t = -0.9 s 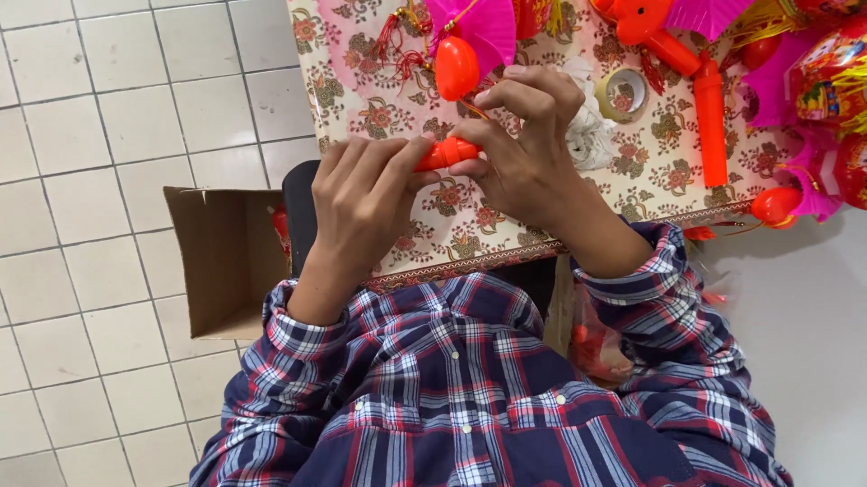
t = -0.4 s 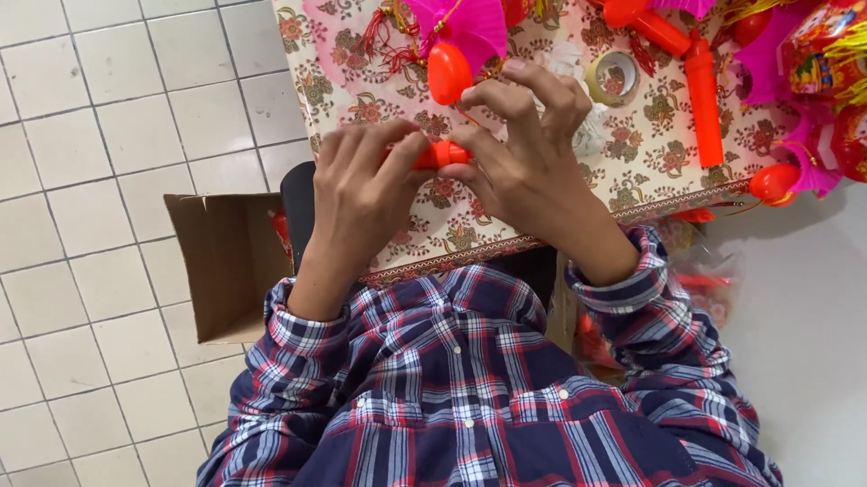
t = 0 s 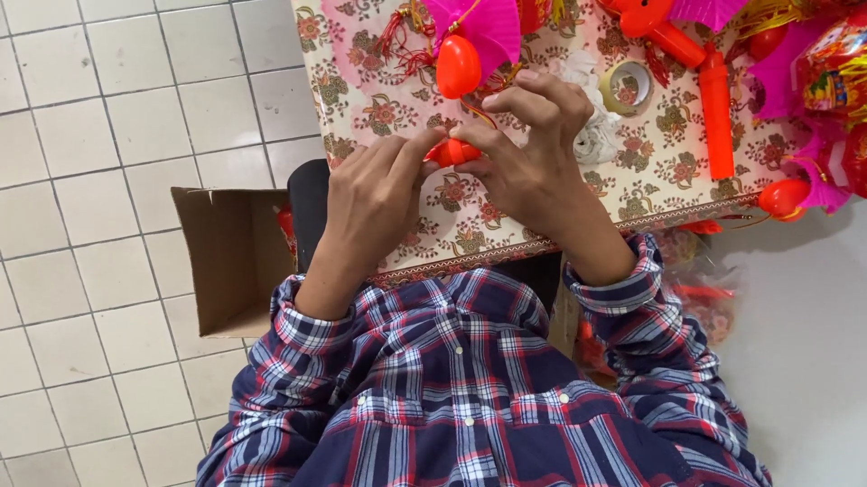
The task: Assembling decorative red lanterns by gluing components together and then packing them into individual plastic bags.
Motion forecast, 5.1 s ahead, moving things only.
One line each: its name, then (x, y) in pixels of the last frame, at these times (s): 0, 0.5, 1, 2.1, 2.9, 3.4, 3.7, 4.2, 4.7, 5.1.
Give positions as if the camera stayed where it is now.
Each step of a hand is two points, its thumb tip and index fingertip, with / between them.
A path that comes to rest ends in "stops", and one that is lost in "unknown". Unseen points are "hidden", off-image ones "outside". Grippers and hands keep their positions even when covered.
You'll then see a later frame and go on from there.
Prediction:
red tube lantern handle: (415, 157) (422, 169) (441, 191) (546, 121) (388, 160) (392, 173) (420, 179) (427, 161) (413, 177) (420, 196)
small red handle cap: (463, 150) (477, 138) (499, 147) (499, 147) (499, 147) (460, 139) (448, 118) (445, 120) (430, 130) (441, 124)
blue and white battery: hidden (462, 159) (495, 179) (623, 81) stops
blue and white battery: hidden hidden hidden (595, 158) (652, 85) (642, 85) stops
left hand: (435, 154)/(438, 131) (452, 175)/(441, 143) (475, 197)/(472, 166) (563, 110)/(584, 126) (379, 160)/(407, 135) (397, 177)/(408, 160) (416, 162)/(439, 167) (426, 160)/(440, 164) (435, 177)/(431, 158) (411, 171)/(446, 156)
right hand: (442, 162)/(462, 132) (464, 144)/(465, 112) (518, 197)/(525, 168) (616, 163)/(596, 133) (646, 99)/(654, 59) (447, 155)/(446, 125) (447, 125)/(434, 97) (443, 135)/(428, 109) (428, 145)/(418, 117) (441, 130)/(430, 105)

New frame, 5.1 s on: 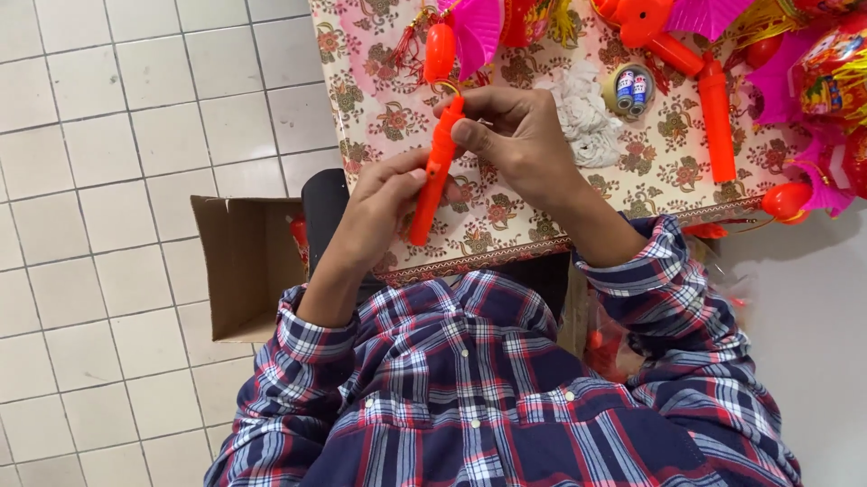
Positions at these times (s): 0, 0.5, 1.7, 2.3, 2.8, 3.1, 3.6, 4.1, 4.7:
red tube lantern handle: (429, 193) (442, 194) (454, 192) (459, 187) (455, 182) (441, 173) (406, 162) (380, 126) (358, 112)
small red handle cap: (450, 119) (464, 117) (486, 118) (481, 115) (472, 118) (457, 117) (413, 123) (338, 92) (328, 77)
red lantern with pink canopy and yellow tassel: (508, 23) (508, 23) (508, 23) (508, 23) (508, 23) (508, 23) outside (457, 116) (425, 102)
crumpled white cloth: (583, 116) (583, 116) (583, 116) (583, 116) (583, 116) (583, 116) (583, 116) (563, 118) (540, 119)
left hand: (421, 170)/(455, 156) (454, 181)/(470, 175) (480, 202)/(451, 191) (482, 198)/(443, 194) (470, 197)/(467, 196) (458, 185)/(442, 166) (421, 187)/(420, 178) (438, 160)/(392, 91) (386, 125)/(391, 89)
right hand: (450, 130)/(439, 108) (460, 132)/(453, 117) (467, 134)/(468, 124) (466, 131)/(464, 121) (457, 136)/(450, 125) (453, 131)/(453, 120) (503, 50)/outside (498, 91)/(502, 116) (508, 174)/(513, 135)

